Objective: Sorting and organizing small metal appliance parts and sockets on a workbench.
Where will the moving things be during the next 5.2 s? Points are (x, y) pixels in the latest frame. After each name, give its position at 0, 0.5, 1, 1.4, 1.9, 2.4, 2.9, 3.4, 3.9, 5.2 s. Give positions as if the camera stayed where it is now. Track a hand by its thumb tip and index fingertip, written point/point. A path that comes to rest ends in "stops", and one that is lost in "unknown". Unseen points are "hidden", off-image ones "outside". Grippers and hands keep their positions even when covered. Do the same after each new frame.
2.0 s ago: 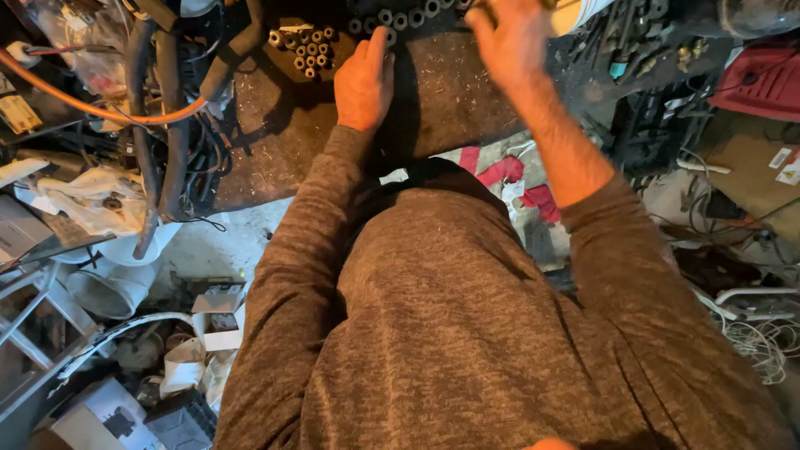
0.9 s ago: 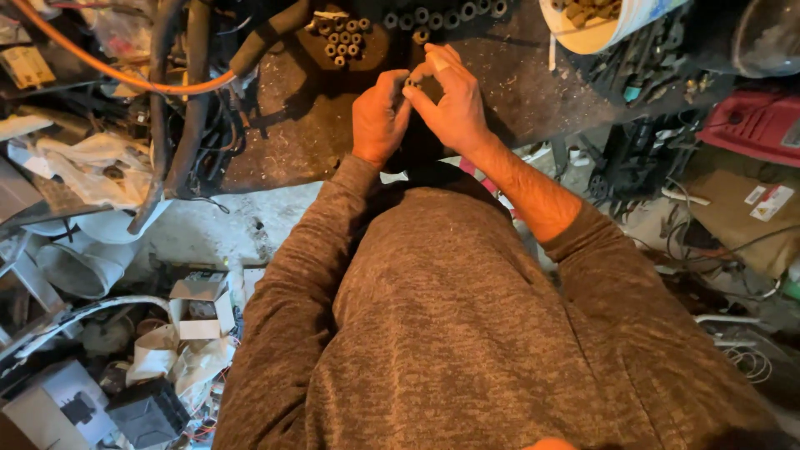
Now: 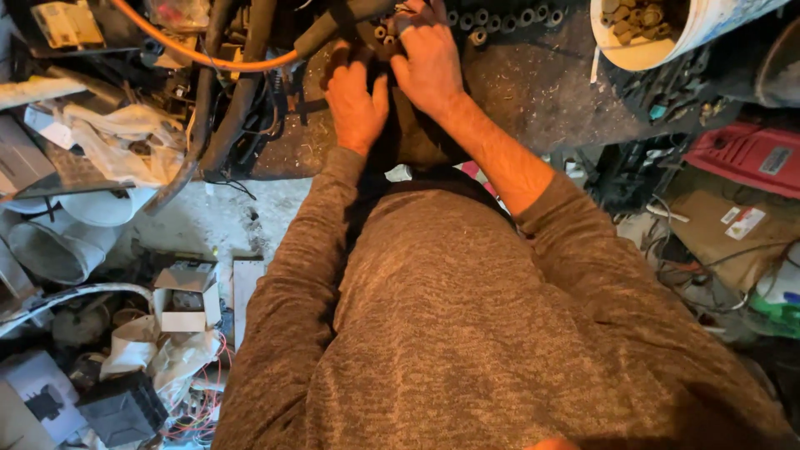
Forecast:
medium steel socket: hidden hidden hidden (530, 76) (470, 73) (401, 49) (342, 28) (348, 11) stops
left hand: (384, 73)/(368, 44) (387, 65)/(381, 37) (502, 106)/(502, 96) (540, 91)/(552, 48) (480, 86)/(478, 60) (355, 70)/(342, 56) (343, 43)/(329, 35) (344, 45)/(325, 34) (429, 75)/(426, 59) (573, 38)/(575, 3)
right hand: (400, 52)/(399, 26) (529, 70)/(536, 64) outside/(622, 6) (560, 47)/(565, 49) (485, 79)/(485, 50) (431, 94)/(438, 79) (428, 112)/(431, 102) (452, 103)/(454, 94) (598, 27)/(601, 25) (588, 65)/(590, 47)

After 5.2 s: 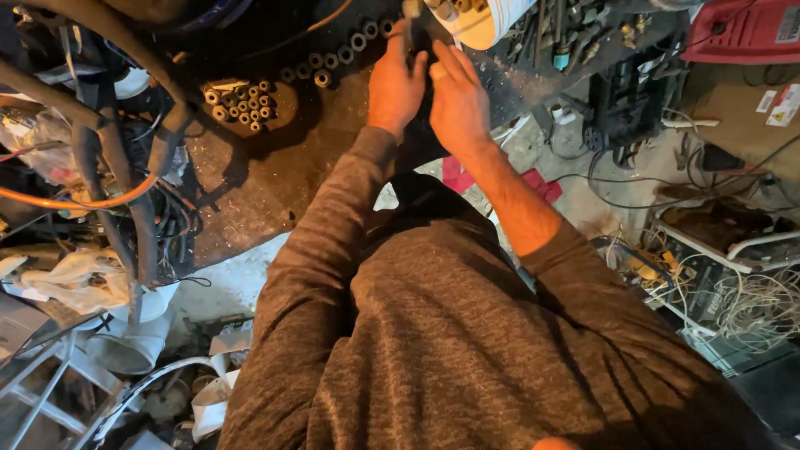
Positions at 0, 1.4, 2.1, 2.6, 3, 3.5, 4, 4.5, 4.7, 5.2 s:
small steel socket: hidden hidden hidden hidden hidden (395, 48) (373, 131) (345, 168) (333, 179) (316, 202)
small steel socket: hidden hidden hidden hidden hidden hidden hidden (359, 164) (343, 186) (319, 183)
left hand: (422, 50)/(407, 16) (392, 38)/(387, 12) (397, 40)/(392, 1) (435, 15)/outside unknown
right hand: (440, 78)/(433, 60) (423, 30)/(431, 21) (444, 101)/(447, 81) (446, 100)/(449, 83) (473, 56)/(484, 43) (440, 74)/(446, 53) (455, 24)/(455, 18) (366, 176)/(362, 156) (348, 195)/(343, 170) (323, 190)/(319, 175)

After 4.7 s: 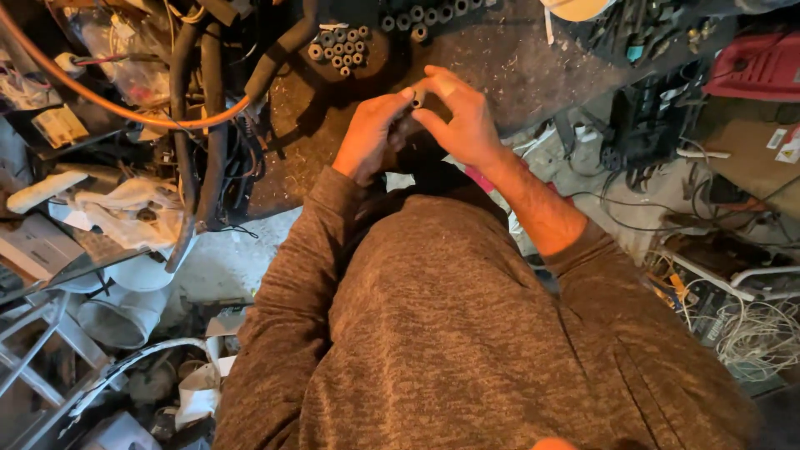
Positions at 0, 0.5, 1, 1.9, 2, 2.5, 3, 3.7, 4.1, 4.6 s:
small steel socket: (406, 94) (373, 127) (364, 122) (365, 121) (364, 120) hidden hidden hidden hidden hidden
small steel socket: (416, 101) (388, 100) (383, 80) (374, 44) (374, 45) (399, 40) (409, 39) (405, 34) hidden hidden
left hand: (407, 91)/(416, 110) (362, 120)/(377, 122) (369, 126)/(371, 119) (371, 124)/(373, 116) (370, 124)/(372, 116) (369, 43)/(368, 41) (379, 21)/(381, 8) (377, 29)/(376, 12) (368, 27)/(367, 24) (367, 24)/(367, 21)
right hand: (419, 112)/(422, 83) (389, 109)/(390, 91) (405, 50)/(398, 33) (393, 50)/(379, 24) (392, 53)/(380, 34) (401, 50)/(402, 37) (413, 45)/(414, 29) (411, 40)/(409, 26) (402, 30)/(392, 2) unknown

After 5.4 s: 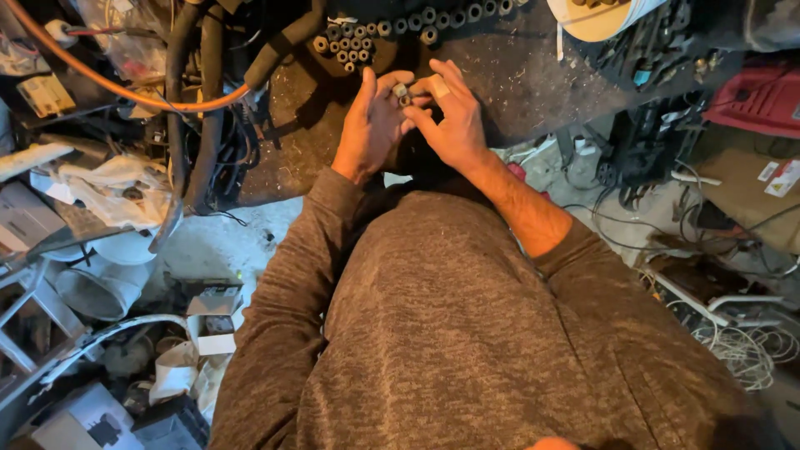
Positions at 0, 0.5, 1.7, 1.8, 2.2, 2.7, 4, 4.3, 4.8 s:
small steel socket: (401, 91) (390, 111) (323, 123) (324, 113) (324, 106) (327, 98) hidden (334, 103) (335, 100)
small steel socket: (406, 100) (402, 105) (377, 118) (377, 119) (358, 97) stops
left hand: (363, 71)/(410, 77) (376, 104)/(395, 89) (336, 121)/(323, 109) (334, 116)/(322, 108) (335, 109)/(321, 95) (337, 104)/(327, 91) (341, 111)/(336, 83) (342, 108)/(336, 85) (343, 107)/(331, 95)
right hand: (410, 111)/(417, 92) (411, 112)/(417, 78) (381, 126)/(383, 108) (378, 125)/(379, 106) (365, 107)/(371, 67) (369, 105)/(371, 74) (379, 108)/(377, 96) (382, 105)/(375, 83) (375, 109)/(367, 83)

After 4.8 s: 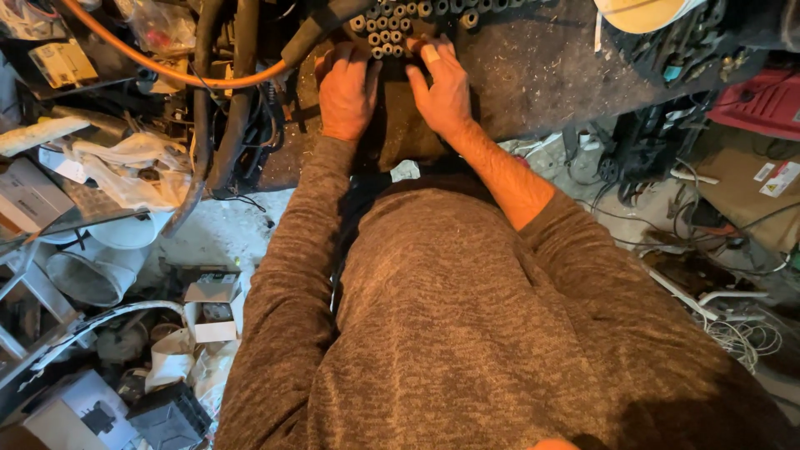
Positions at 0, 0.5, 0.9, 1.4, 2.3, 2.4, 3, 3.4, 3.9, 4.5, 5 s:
small steel socket: (378, 53) (364, 24) stops
wide steel socket: hidden hidden hidden hidden (487, 48) (456, 49) (446, 21) (457, 16) (466, 13) (469, 4) outside
left hand: (378, 64)/(368, 50) (380, 67)/(370, 52) (381, 64)/(373, 50) (557, 37)/(567, 11) (528, 36)/(515, 36) (487, 43)/(479, 45) (440, 62)/(433, 39) (454, 54)/(448, 35) (452, 54)/(450, 32) (455, 15)/(449, 1) outside
right hand: (413, 68)/(407, 39) (412, 49)/(423, 26) (427, 64)/(420, 46) (607, 27)/(620, 0) (543, 50)/(560, 15) (499, 51)/(507, 21) (463, 30)/(478, 21) (467, 23)/(492, 6) (475, 16)/outside (482, 6)/outside (491, 19)/outside

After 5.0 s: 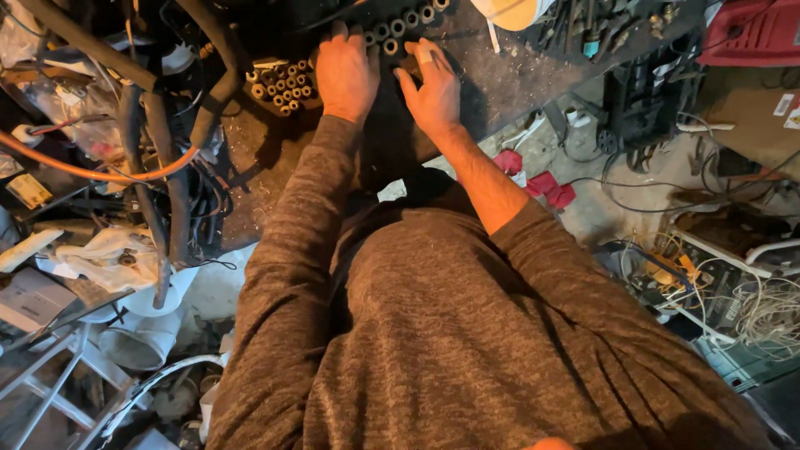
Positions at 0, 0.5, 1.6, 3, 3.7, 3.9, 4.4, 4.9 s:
short tarnished metal socket: hidden hidden hidden hidden outside (474, 5) (437, 43) (442, 48)
left hand: (371, 55)/(358, 48) (382, 63)/(365, 17) (387, 55)/(364, 19) outside outside (475, 1)/(474, 7) (405, 4)/(455, 21) (432, 29)/(446, 47)
right hand: (399, 71)/(411, 48) (398, 60)/(406, 43) (413, 64)/(414, 36) (502, 63)/(503, 54) (499, 55)/(501, 47) (500, 36)/(502, 11) outside outside

